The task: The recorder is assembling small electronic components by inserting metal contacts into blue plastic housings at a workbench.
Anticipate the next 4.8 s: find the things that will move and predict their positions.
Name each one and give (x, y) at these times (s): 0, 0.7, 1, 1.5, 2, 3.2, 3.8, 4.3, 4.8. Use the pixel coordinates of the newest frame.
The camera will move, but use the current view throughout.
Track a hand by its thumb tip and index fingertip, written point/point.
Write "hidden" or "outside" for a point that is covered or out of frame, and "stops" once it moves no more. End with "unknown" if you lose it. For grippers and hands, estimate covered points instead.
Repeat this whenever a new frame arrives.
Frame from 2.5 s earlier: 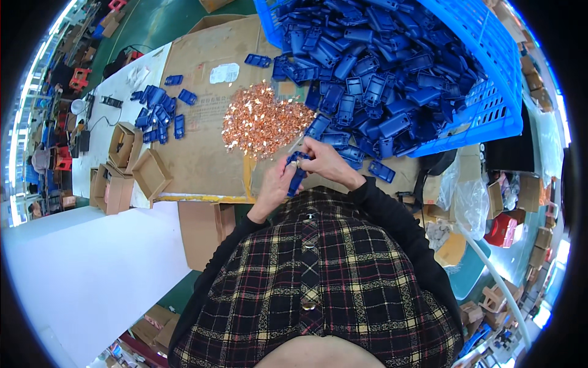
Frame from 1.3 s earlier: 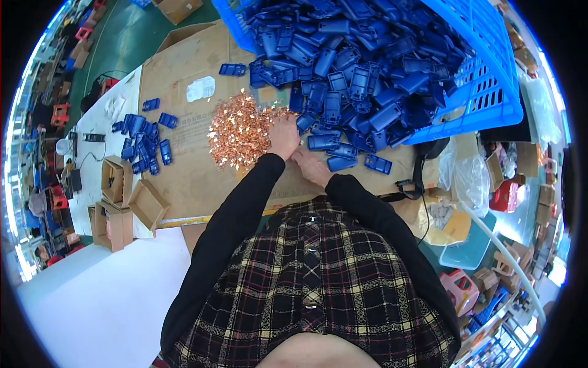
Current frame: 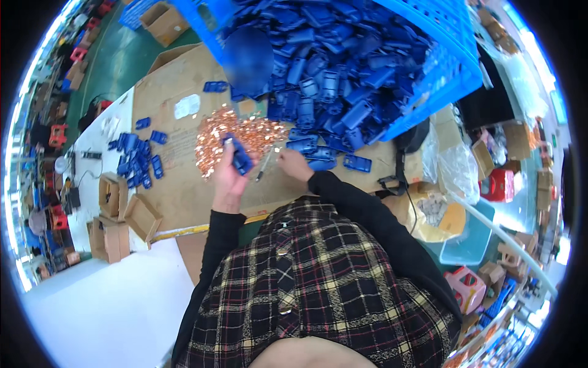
blue plastic housing: (238, 155) (277, 160) (280, 163) (280, 169) (250, 179) hidden hidden hidden hidden
blue plastic housing: (275, 109) (275, 109) (275, 109) (275, 109) (275, 109) (277, 107) (251, 128) (277, 153) (286, 159)
left hand: (228, 145)/(238, 141) (273, 154)/(277, 144) (277, 154)/(282, 149) (276, 159)/(282, 154) (246, 168)/(250, 166) (270, 111)/(264, 105) (256, 129)/(253, 119) (281, 154)/(275, 137) (282, 150)/(287, 144)
right hand: (281, 160)/(281, 159) (281, 146)/(284, 133) (284, 155)/(283, 142) (283, 158)/(287, 151) (263, 164)/(268, 162) (290, 173)/(290, 170) (296, 168)/(297, 167) (282, 140)/(282, 135) (290, 149)/(288, 138)

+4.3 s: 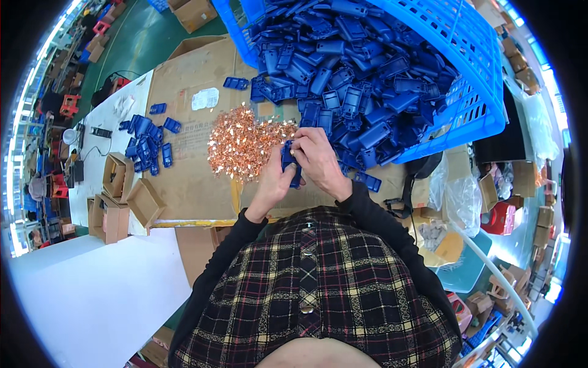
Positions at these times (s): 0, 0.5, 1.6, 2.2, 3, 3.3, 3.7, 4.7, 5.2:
blue plastic housing: (291, 164) (299, 172) (215, 174) hidden hidden hidden hidden hidden hidden
blue plastic housing: (314, 157) (314, 157) (314, 157) (314, 157) (319, 156) (308, 155) (285, 165) (296, 175) (299, 177)
left hand: (294, 164)/(290, 146) (296, 161)/(301, 155) (219, 165)/(220, 162) (241, 164)/(239, 159) (304, 158)/(306, 146) (293, 163)/(295, 160) (282, 178)/(286, 154) (293, 164)/(297, 155) (296, 166)/(299, 158)
right hand: (297, 151)/(298, 145) (304, 161)/(303, 150) (281, 173)/(285, 171) (272, 170)/(271, 167) (303, 181)/(302, 179) (303, 181)/(304, 180) (305, 158)/(309, 158) (300, 161)/(303, 152) (303, 166)/(304, 157)

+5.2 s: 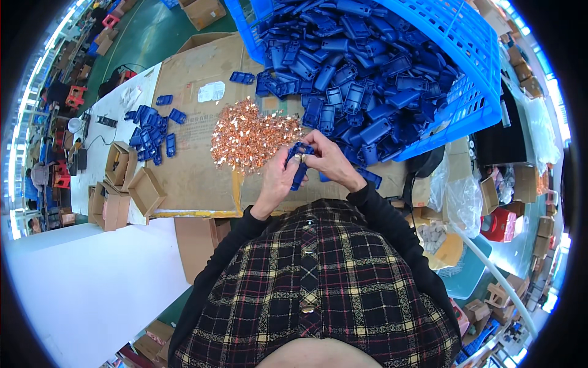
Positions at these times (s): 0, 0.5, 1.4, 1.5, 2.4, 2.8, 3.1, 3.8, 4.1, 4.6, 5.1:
blue plastic housing: hidden hidden (321, 145) (321, 145) (320, 149) (319, 153) (310, 153) (271, 152) (273, 154) (288, 158) (289, 168)
left hand: (296, 157)/(300, 149) (287, 160)/(293, 159) (215, 136)/(209, 130) (227, 135)/(223, 129) (314, 151)/(310, 137) (310, 160)/(311, 146) (300, 156)/(304, 145) (265, 158)/(266, 152) (276, 155)/(269, 134) (289, 159)/(288, 143) (285, 159)/(290, 152)
right hand: (303, 157)/(305, 148) (295, 158)/(300, 153) (297, 152)/(296, 148) (298, 152)/(297, 148) (303, 177)/(303, 173) (311, 180)/(311, 179) (315, 171)/(316, 170) (301, 145)/(300, 142) (293, 141)/(293, 137) (293, 146)/(298, 135) (290, 156)/(293, 143)

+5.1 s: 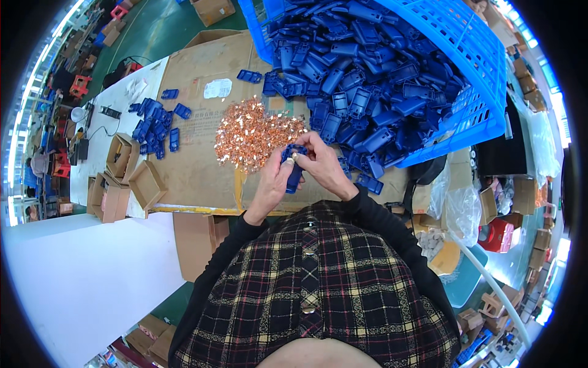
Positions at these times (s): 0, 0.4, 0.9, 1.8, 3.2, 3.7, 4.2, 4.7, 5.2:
blue plastic housing: (294, 168) (293, 171) (294, 172) (204, 162) hidden hidden hidden hidden hidden
blue plastic housing: (330, 128) (330, 128) (330, 128) (330, 128) (277, 136) (249, 179) (265, 177) (284, 171) (291, 175)
left hand: (291, 159)/(296, 153) (289, 162)/(294, 153) (292, 162)/(296, 156) (208, 155)/(211, 151) (261, 135)/(263, 126) (250, 163)/(251, 158) (271, 175)/(271, 159) (291, 167)/(292, 152) (294, 163)/(296, 159)
right hand: (296, 157)/(300, 144) (297, 160)/(297, 147) (298, 163)/(298, 151) (313, 160)/(315, 152) (304, 168)/(306, 166) (306, 170)/(305, 169) (306, 165)/(308, 165) (297, 154)/(296, 149) (300, 158)/(303, 149)

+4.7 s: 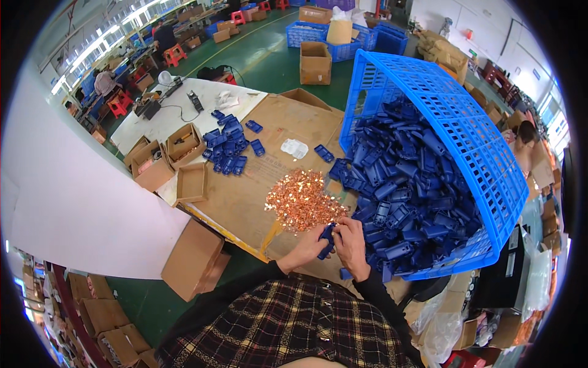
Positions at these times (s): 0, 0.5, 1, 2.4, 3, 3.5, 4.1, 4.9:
blue plastic housing: (326, 240) (330, 246) (330, 248) (321, 257) (252, 180) hidden hidden hidden
blue plastic housing: (353, 236) (353, 236) (353, 236) (353, 236) (353, 236) (353, 236) (358, 232) (335, 218)
left hand: (326, 241)/(332, 231) (332, 239)/(334, 237) (332, 242)/(335, 241) (323, 249)/(329, 246) (251, 178)/(251, 177) (327, 214)/(328, 211) (336, 229)/(340, 228) (316, 222)/(320, 219)
right hand: (337, 233)/(339, 230) (338, 238)/(343, 232) (337, 241)/(342, 235) (326, 250)/(334, 250) (328, 258)/(330, 258) (325, 242)/(326, 241) (320, 258)/(320, 253) (341, 233)/(342, 233)

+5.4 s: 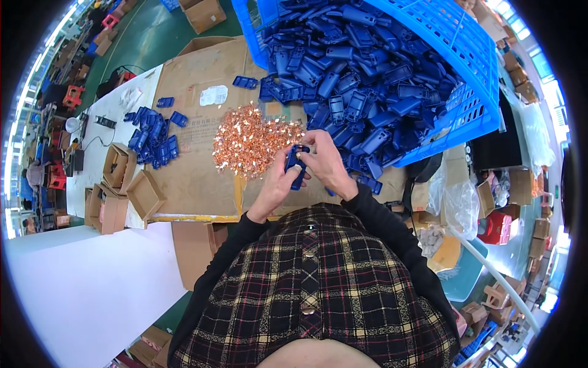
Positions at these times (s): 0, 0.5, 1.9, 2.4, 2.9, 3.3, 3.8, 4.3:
blue plastic housing: (296, 167) (297, 171) (168, 135) hidden hidden hidden hidden hidden
blue plastic housing: (318, 118) (318, 118) (318, 118) (318, 118) (284, 130) (255, 170) (281, 164) (296, 166)
left hand: (296, 165)/(297, 149) (296, 163)/(299, 157) (184, 132)/(178, 131) (312, 127)/(308, 120) (274, 130)/(273, 122) (252, 162)/(255, 158) (281, 165)/(282, 152) (292, 161)/(294, 150)
right hand: (303, 153)/(305, 141) (302, 164)/(299, 150) (311, 152)/(310, 148) (305, 167)/(300, 159) (306, 167)/(306, 165) (305, 163)/(304, 162) (297, 150)/(298, 148) (299, 152)/(305, 140)

